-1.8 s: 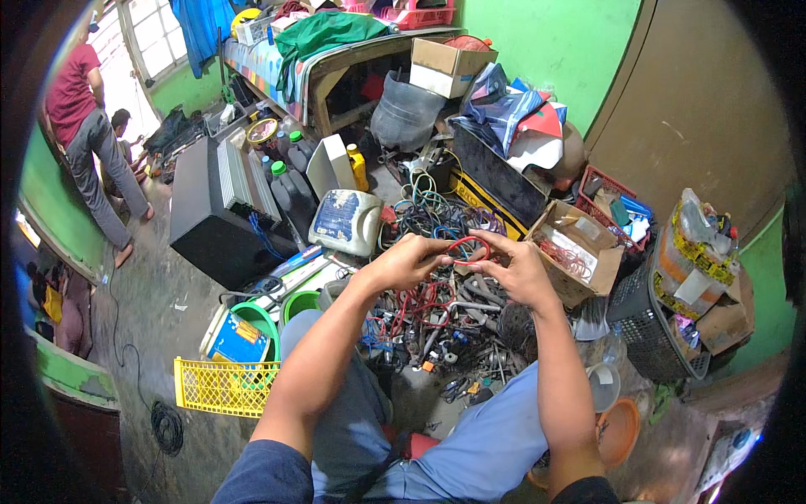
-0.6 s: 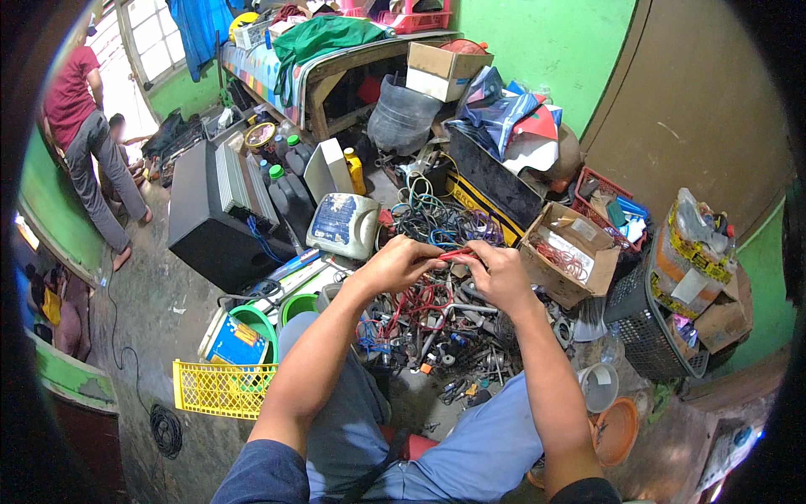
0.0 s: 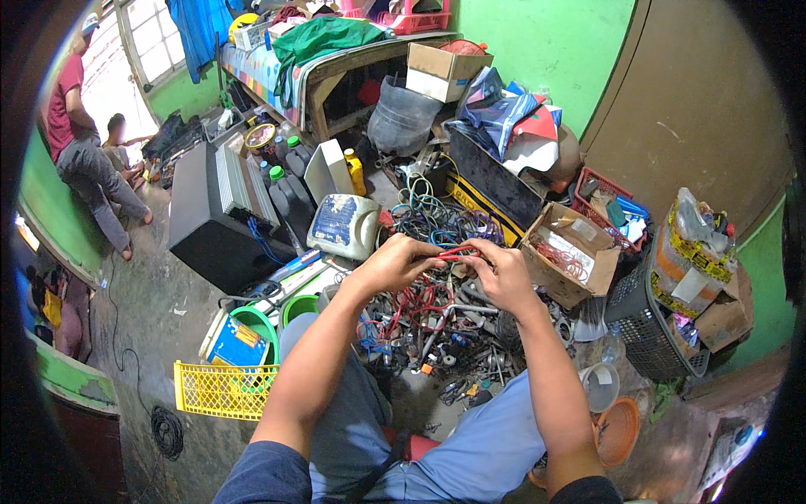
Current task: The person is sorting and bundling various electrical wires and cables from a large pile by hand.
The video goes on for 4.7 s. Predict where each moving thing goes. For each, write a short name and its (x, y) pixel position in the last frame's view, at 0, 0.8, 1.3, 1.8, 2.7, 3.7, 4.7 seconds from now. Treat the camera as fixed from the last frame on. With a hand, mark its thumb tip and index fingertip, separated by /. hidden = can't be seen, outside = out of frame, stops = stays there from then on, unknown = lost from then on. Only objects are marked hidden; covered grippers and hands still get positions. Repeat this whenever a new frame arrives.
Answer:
red electrical wire: (458, 253) (448, 262) (452, 244) (458, 234) (456, 222) (456, 222) (456, 214)
left hand: (441, 265)/(444, 256) (444, 270)/(444, 257) (443, 241)/(443, 241) (442, 232)/(449, 241) (436, 224)/(451, 222) (441, 229)/(447, 226) (435, 225)/(442, 217)
right hand: (470, 259)/(468, 243) (460, 267)/(456, 256) (464, 243)/(461, 242) (473, 233)/(467, 237) (474, 224)/(466, 233) (471, 231)/(464, 238) (476, 229)/(474, 209)

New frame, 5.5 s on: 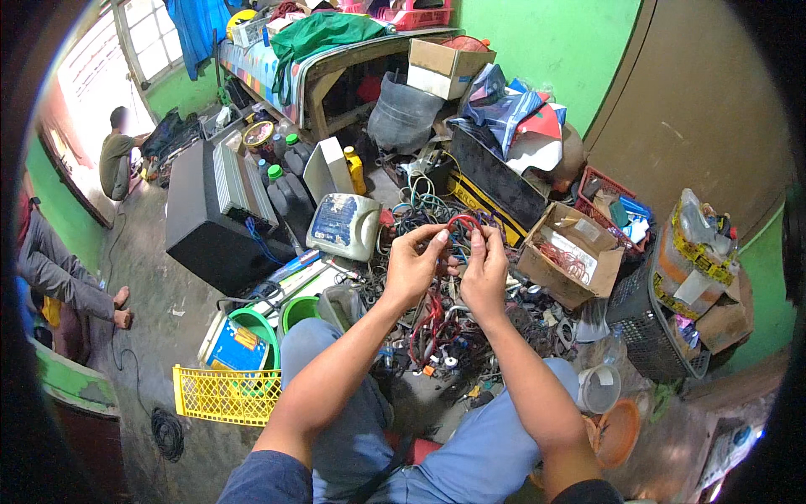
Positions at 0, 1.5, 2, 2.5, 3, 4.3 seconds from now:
red electrical wire: (462, 222) (460, 224) (461, 234) (488, 250) (499, 261) (483, 253)
left hand: (446, 233)/(451, 229) (452, 241)/(459, 231) (459, 231)/(451, 232) (489, 237)/(477, 239) (502, 249)/(496, 253) (479, 249)/(470, 255)
right hand: (478, 232)/(469, 233) (457, 238)/(459, 232) (459, 249)/(464, 218) (489, 274)/(502, 246) (503, 273)/(513, 266) (489, 259)/(492, 256)

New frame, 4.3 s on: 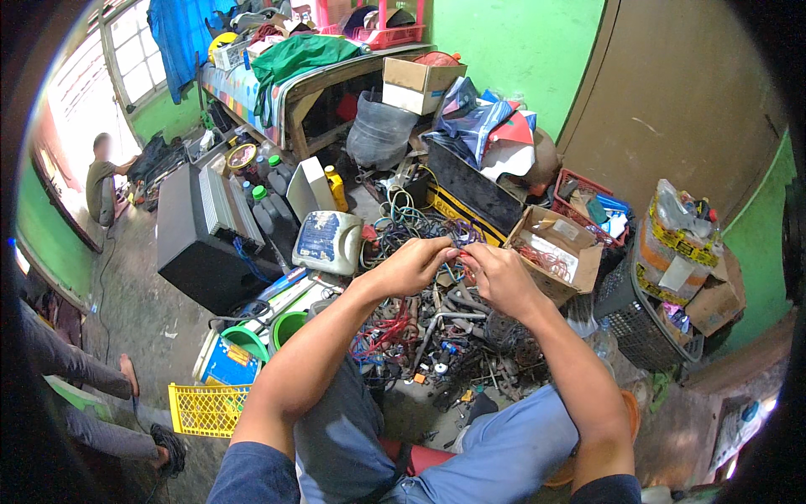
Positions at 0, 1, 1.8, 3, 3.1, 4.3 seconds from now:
red electrical wire: (460, 255) (461, 243) (473, 238) (461, 226) (460, 226) (446, 236)
left hand: (455, 251)/(447, 258) (448, 251)/(453, 232) (455, 233)/(460, 235) (443, 226)/(454, 225) (443, 226)/(454, 225) (432, 226)/(444, 224)
right hand: (465, 260)/(468, 257) (470, 255)/(470, 252) (488, 250)/(479, 257) (473, 234)/(467, 233) (472, 235)/(466, 234) (452, 253)/(462, 242)

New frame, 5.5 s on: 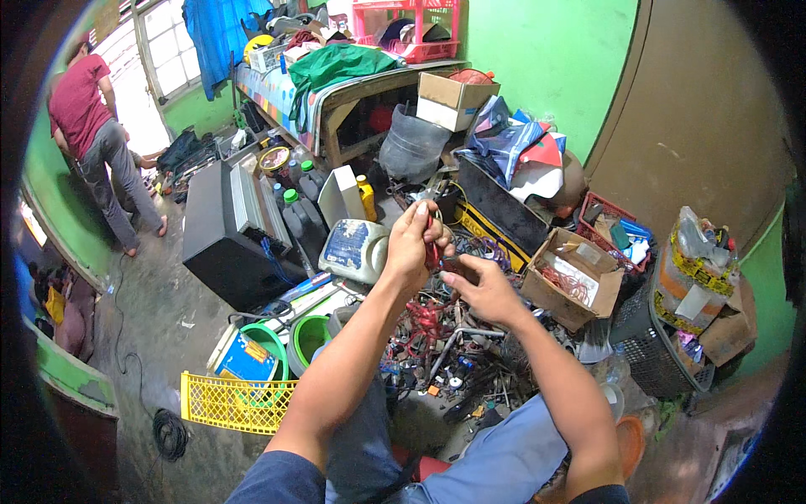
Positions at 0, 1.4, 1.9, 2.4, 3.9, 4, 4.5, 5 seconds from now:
red electrical wire: (433, 247) (478, 273) (492, 272) (497, 274) (468, 243) (466, 241) (454, 243) (440, 246)
left hand: (422, 203)/(437, 210) (479, 233)/(492, 241) (497, 251)/(507, 268) (495, 251)/(492, 270) (449, 208)/(458, 227) (444, 208)/(457, 223) (433, 206)/(451, 215) (415, 202)/(435, 217)
right hand: (445, 277)/(448, 271) (495, 275)/(495, 270) (500, 268)/(513, 267) (507, 279)/(513, 279) (490, 269)/(488, 257) (485, 271)/(483, 257) (468, 285)/(468, 266) (468, 302)/(469, 299)

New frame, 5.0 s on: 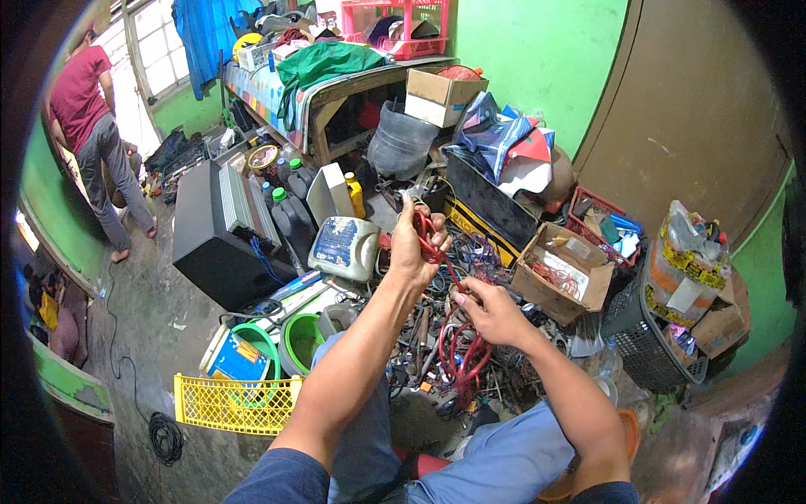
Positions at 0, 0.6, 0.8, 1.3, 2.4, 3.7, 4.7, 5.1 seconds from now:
red electrical wire: (429, 241) (425, 236) (422, 227) (396, 230) (475, 274) (471, 270) (500, 283) (501, 288)
left hand: (404, 197)/(424, 212) (396, 194)/(426, 219) (398, 198)/(422, 222) (360, 194)/(387, 205) (481, 238)/(494, 263) (469, 233)/(481, 252) (503, 268)/(509, 268) (496, 269)/(497, 257)
right hand: (459, 296)/(460, 293) (464, 298)/(466, 291) (466, 298)/(468, 294) (479, 315)/(477, 298) (501, 270)/(505, 262) (507, 259)/(512, 262) (486, 292)/(490, 282) (485, 296)/(488, 303)

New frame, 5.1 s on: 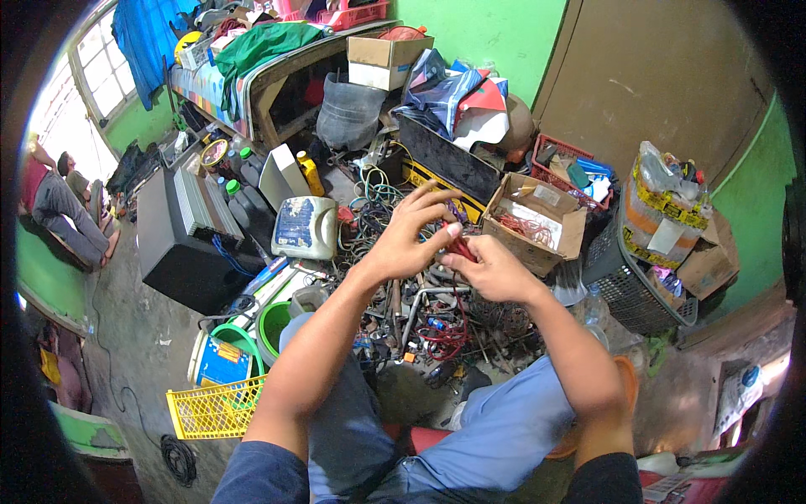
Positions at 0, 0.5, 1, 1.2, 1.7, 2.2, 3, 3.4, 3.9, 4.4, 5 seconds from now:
red electrical wire: (461, 247) (478, 198) (475, 199) (482, 198) (484, 212) (501, 209) (493, 198) (462, 201) (391, 223) (387, 228) (403, 231)
left hand: (452, 227)/(452, 214) (445, 201)/(450, 196) (450, 205)/(452, 196) (458, 215)/(459, 205) (471, 228)/(468, 212) (473, 253)/(457, 263) (447, 267)/(430, 259) (422, 252)/(406, 237) (372, 240)/(366, 226) (369, 235)/(367, 223) (379, 232)/(380, 219)
right hand: (444, 258)/(450, 264) (472, 208)/(467, 230) (469, 192)/(459, 215) (480, 183)/(468, 204) (492, 186)/(477, 193) (507, 177)/(496, 198) (474, 183)/(475, 209) (433, 200)/(451, 219) (368, 250)/(380, 229) (378, 251)/(385, 231) (394, 244)/(404, 233)

